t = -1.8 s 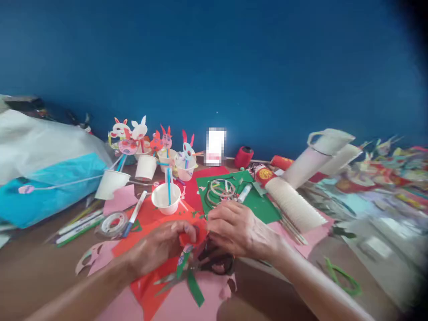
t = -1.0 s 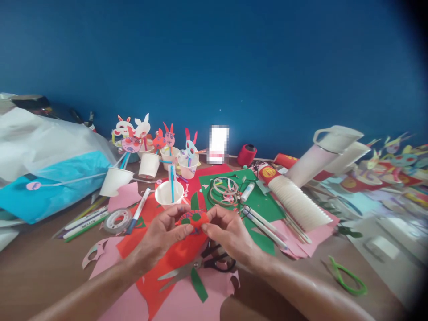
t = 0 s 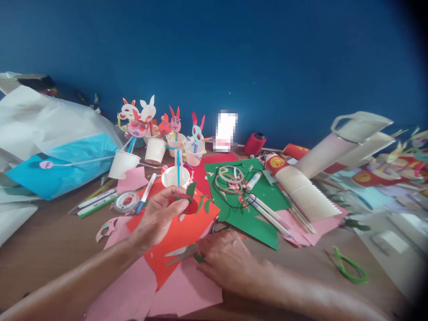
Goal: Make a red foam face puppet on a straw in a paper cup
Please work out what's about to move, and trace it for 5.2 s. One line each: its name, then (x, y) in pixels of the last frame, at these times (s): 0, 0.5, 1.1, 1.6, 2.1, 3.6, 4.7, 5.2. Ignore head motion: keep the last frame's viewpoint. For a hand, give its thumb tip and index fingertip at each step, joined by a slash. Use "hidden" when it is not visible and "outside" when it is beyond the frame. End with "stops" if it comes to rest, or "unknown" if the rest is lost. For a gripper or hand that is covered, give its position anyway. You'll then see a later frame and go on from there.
red foam face cutout: (189, 205) (202, 226) (207, 232) (205, 245) (202, 241) (206, 232) (204, 225) (214, 204)
green foam ear piece: (200, 259) (225, 206) (216, 208) (218, 216) (215, 229) (214, 209) (216, 208) hidden
left hand: (188, 202)/(186, 197) (205, 218)/(202, 222) (210, 225)/(207, 227) (207, 242)/(212, 246) (201, 237)/(206, 241) (208, 225)/(207, 233) (207, 214)/(204, 225) (215, 189)/(214, 198)
right hand: (203, 262)/(207, 257) (225, 192)/(232, 198) (214, 200)/(219, 197) (231, 221)/(225, 225) (227, 231)/(220, 236) (214, 209)/(222, 212) (225, 185)/(214, 195) (218, 191)/(223, 197)

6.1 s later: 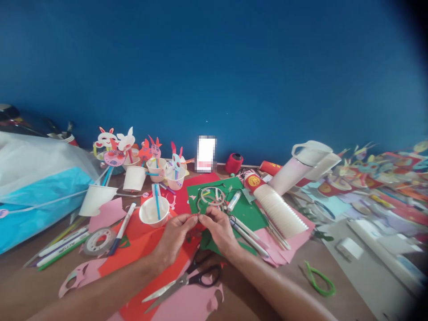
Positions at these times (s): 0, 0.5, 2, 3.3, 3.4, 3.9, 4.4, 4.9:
red foam face cutout: (197, 229) (200, 232) (196, 234) (199, 234) (200, 235) (202, 235) (221, 212) (216, 212)
left hand: (199, 217)/(201, 223) (202, 221)/(206, 221) (198, 217)/(194, 223) (198, 220)/(193, 227) (199, 222)/(194, 229) (201, 224)/(199, 227) (153, 192)/(156, 189) (146, 194)/(151, 186)
right hand: (200, 216)/(206, 220) (203, 215)/(205, 221) (200, 216)/(205, 223) (202, 217)/(206, 224) (201, 217)/(207, 225) (202, 219)/(203, 222) (226, 200)/(223, 199) (220, 200)/(221, 205)

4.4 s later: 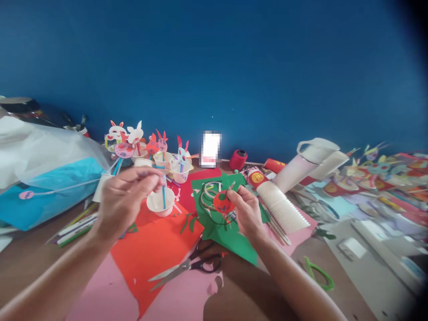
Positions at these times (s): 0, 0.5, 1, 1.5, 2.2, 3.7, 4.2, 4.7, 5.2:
red foam face cutout: (223, 202) (219, 203) (209, 199) (207, 190) (197, 186) (193, 191) (190, 186) stops
green foam ear piece: (233, 187) (229, 185) (220, 181) (220, 171) (209, 171) (206, 176) (200, 171) stops
white paper cup with blue straw: (161, 202) (161, 202) (171, 216) (183, 233) (184, 237) (183, 240) (181, 235) (181, 230) (182, 231)
right hand: (229, 191)/(226, 191) (223, 192)/(224, 197) (214, 187)/(215, 192) (213, 178)/(210, 178) (202, 175)/(199, 176) (199, 182)/(198, 186) (204, 178)/(201, 186) (191, 192)/(191, 192) (192, 192)/(190, 192)

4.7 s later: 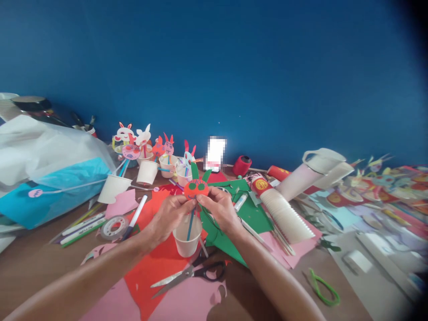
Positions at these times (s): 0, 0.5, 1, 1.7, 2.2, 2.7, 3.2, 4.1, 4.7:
left hand: (198, 200)/(195, 211) (200, 205)/(200, 208) (197, 202)/(197, 202) (195, 203)/(198, 202) (195, 202)/(198, 203) (192, 199)/(193, 203) (194, 199)/(194, 202) (194, 200)/(195, 202) (195, 199)/(196, 198)

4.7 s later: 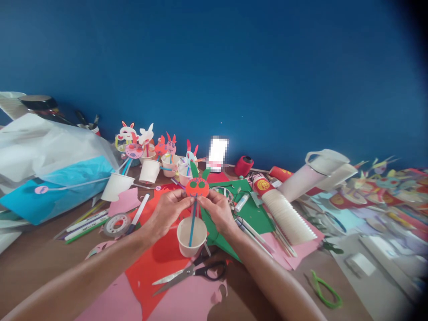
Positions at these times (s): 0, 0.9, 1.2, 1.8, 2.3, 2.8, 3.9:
red foam face cutout: (197, 188) (195, 193) (196, 194) (198, 198) (201, 206) (201, 208) (206, 210)
green foam ear piece: (207, 174) (205, 178) (206, 179) (211, 185) (216, 198) (217, 200) (222, 202)
white paper cup with blue straw: (192, 236) (189, 237) (192, 237) (194, 231) (194, 233) (194, 235) (200, 235)
left hand: (197, 198)/(199, 197) (195, 201)/(197, 197) (196, 202)/(196, 200) (194, 207)/(199, 198) (196, 213)/(203, 199) (196, 214)/(207, 210) (199, 215)/(207, 210)
right hand: (199, 198)/(198, 199) (202, 236)/(204, 205) (190, 262)/(202, 209) (192, 248)/(202, 207) (193, 249)/(199, 211) (194, 250)/(198, 214) (199, 247)/(203, 211)

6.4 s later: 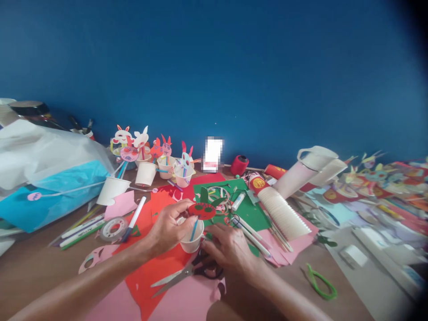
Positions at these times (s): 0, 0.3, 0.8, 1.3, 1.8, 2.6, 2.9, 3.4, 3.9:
green foam ear piece: (217, 202) (216, 201) (214, 199) (211, 197) (211, 199) (209, 201) stops
left hand: (195, 218)/(203, 214) (195, 215)/(201, 216) (193, 214)/(200, 214) (193, 213)/(196, 217) (189, 211)/(196, 202) (180, 223)/(187, 223) (178, 219)/(185, 222) (179, 227)/(183, 230) (175, 234)/(175, 239)
right hand: (205, 241)/(206, 235) (206, 226)/(202, 217) (196, 219)/(194, 212) (197, 216)/(193, 216) (198, 217)/(193, 215) (197, 220)/(190, 218) stops

